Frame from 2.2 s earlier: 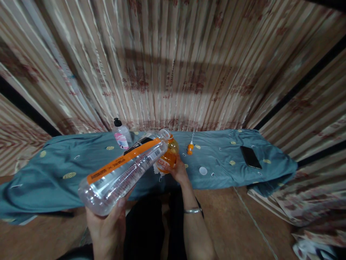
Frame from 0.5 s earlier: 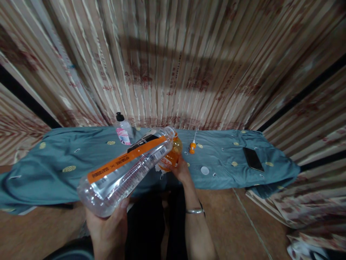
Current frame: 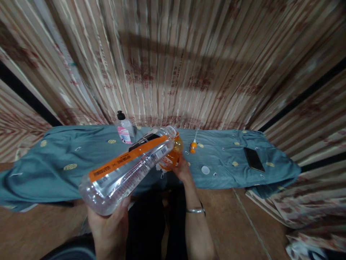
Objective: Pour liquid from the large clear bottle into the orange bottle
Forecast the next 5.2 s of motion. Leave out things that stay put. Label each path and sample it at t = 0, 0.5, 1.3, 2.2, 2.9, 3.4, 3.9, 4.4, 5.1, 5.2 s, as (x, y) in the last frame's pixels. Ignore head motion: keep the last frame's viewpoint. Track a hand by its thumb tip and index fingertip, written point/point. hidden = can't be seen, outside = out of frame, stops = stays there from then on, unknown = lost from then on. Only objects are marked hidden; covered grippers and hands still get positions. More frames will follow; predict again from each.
left hand: (133, 187)/(109, 173) (132, 187)/(110, 177) (135, 189)/(110, 175) (133, 188)/(108, 173) (131, 188)/(103, 170) (130, 188)/(107, 173) (131, 188)/(103, 171) (131, 188)/(106, 171) (131, 187)/(103, 166) (132, 188)/(101, 166)

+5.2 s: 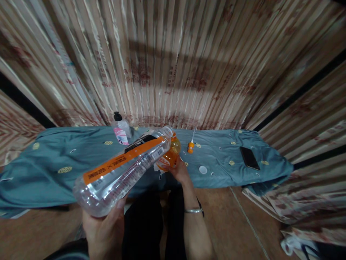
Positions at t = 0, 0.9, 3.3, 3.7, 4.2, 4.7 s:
left hand: (129, 190)/(97, 168) (127, 191)/(92, 171) (129, 189)/(94, 166) (127, 191)/(91, 166) (126, 189)/(96, 170) (129, 191)/(92, 171)

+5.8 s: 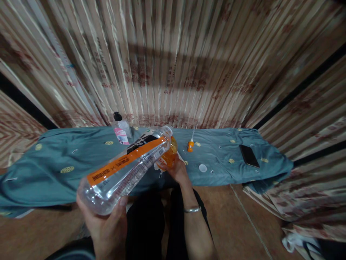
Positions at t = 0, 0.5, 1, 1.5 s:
left hand: (130, 187)/(87, 170) (131, 193)/(86, 176) (131, 192)/(93, 176) (131, 192)/(97, 179)

